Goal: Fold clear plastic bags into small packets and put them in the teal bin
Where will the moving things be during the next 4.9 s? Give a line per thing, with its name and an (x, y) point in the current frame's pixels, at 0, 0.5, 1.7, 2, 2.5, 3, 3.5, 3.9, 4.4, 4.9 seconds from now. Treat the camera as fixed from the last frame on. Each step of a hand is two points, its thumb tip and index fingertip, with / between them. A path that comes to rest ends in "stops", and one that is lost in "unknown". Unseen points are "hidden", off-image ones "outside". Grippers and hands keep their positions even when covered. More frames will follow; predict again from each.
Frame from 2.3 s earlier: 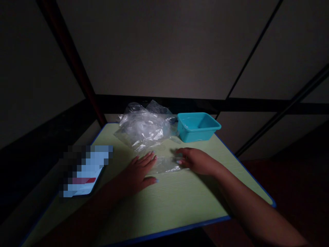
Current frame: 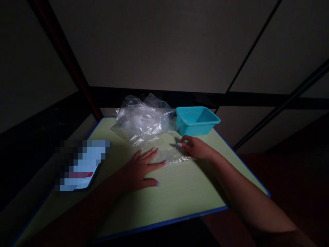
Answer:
folded clear plastic bag: (167, 157) (167, 157) (168, 159) (168, 160) (160, 159) (163, 161) (162, 160) (161, 161) (160, 160) (165, 159)
left hand: (158, 185)/(165, 163) (158, 185)/(165, 163) (156, 186)/(165, 165) (156, 188)/(165, 167) (154, 163)/(156, 146) (163, 172)/(161, 148) (175, 190)/(170, 158) (168, 176)/(159, 154) (165, 177)/(160, 156) (157, 165)/(155, 148)
right hand: (179, 146)/(180, 146) (196, 163)/(192, 164) (194, 167)/(193, 168) (198, 163)/(198, 162) (164, 170)/(157, 153) (158, 175)/(156, 152) (162, 172)/(155, 156) (161, 171)/(157, 154) (166, 167)/(169, 146) (178, 160)/(180, 142)

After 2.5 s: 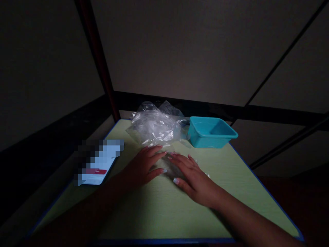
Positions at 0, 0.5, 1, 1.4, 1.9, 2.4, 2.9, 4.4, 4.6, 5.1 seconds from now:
left hand: (164, 170)/(167, 153) (173, 181)/(172, 155) (184, 203)/(181, 167) (177, 186)/(169, 161) (174, 186)/(170, 163) (167, 172)/(166, 154) (160, 166)/(160, 151) (127, 131)/(138, 141) (147, 142)/(149, 154) (158, 158)/(151, 170)
right hand: (174, 179)/(168, 160) (167, 183)/(166, 159) (170, 180)/(165, 162) (170, 179)/(167, 160) (175, 176)/(180, 154) (188, 171)/(191, 152) (168, 179)/(169, 157) (161, 182)/(159, 160) (161, 186)/(157, 161) (159, 196)/(153, 170)

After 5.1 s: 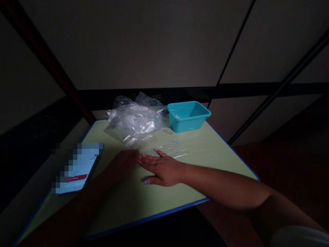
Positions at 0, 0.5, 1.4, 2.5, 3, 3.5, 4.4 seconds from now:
folded clear plastic bag: (157, 154) (154, 154) (153, 154) (159, 155) (163, 153) stops
left hand: (138, 151)/(133, 164) (142, 158)/(140, 166) (148, 160)/(144, 165) (158, 168)/(156, 158) (166, 166)/(167, 146) (165, 170)/(168, 153) (165, 170)/(170, 155)
right hand: (144, 185)/(136, 163) (152, 183)/(143, 162) (154, 186)/(149, 161) (171, 154)/(167, 139) (167, 166)/(159, 149) (177, 141)/(174, 140) (175, 145)/(176, 142)

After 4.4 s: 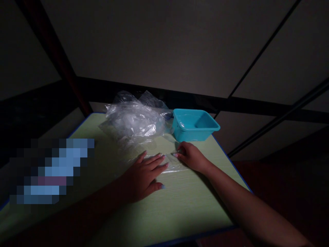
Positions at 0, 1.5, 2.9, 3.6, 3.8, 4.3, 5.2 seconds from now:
right hand: (176, 155)/(178, 151) (181, 158)/(184, 158) (178, 161)/(173, 148) (177, 152)/(178, 151) (176, 153)/(177, 151) (176, 150)/(178, 151) (179, 153)/(177, 156)

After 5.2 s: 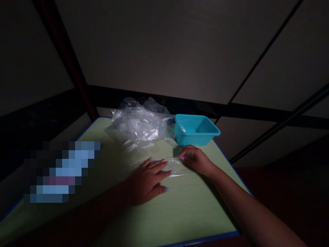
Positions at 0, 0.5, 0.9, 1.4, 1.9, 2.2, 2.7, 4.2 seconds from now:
left hand: (166, 190)/(172, 174) (166, 189)/(172, 174) (165, 188)/(172, 174) (165, 191)/(172, 172) (168, 187)/(172, 166) stops
right hand: (181, 157)/(179, 160) (181, 162)/(180, 165) (185, 162)/(182, 165) (187, 163)/(183, 165) (188, 163)/(183, 164) (181, 163)/(174, 151) (169, 182)/(172, 159) (175, 178)/(179, 156)

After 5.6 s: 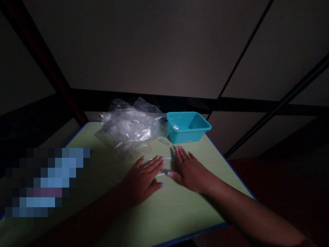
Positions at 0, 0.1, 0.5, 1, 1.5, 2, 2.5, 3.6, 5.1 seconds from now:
folded clear plastic bag: (158, 167) (158, 168) (158, 167) (158, 167) (157, 167) (158, 167) (157, 168) (158, 167) (148, 170)
left hand: (160, 182)/(165, 165) (161, 183)/(165, 165) (163, 187)/(167, 164) (160, 182)/(164, 159) (162, 183)/(164, 163) (162, 183)/(165, 165) (159, 182)/(166, 165) (158, 176)/(162, 155) (123, 178)/(119, 170)

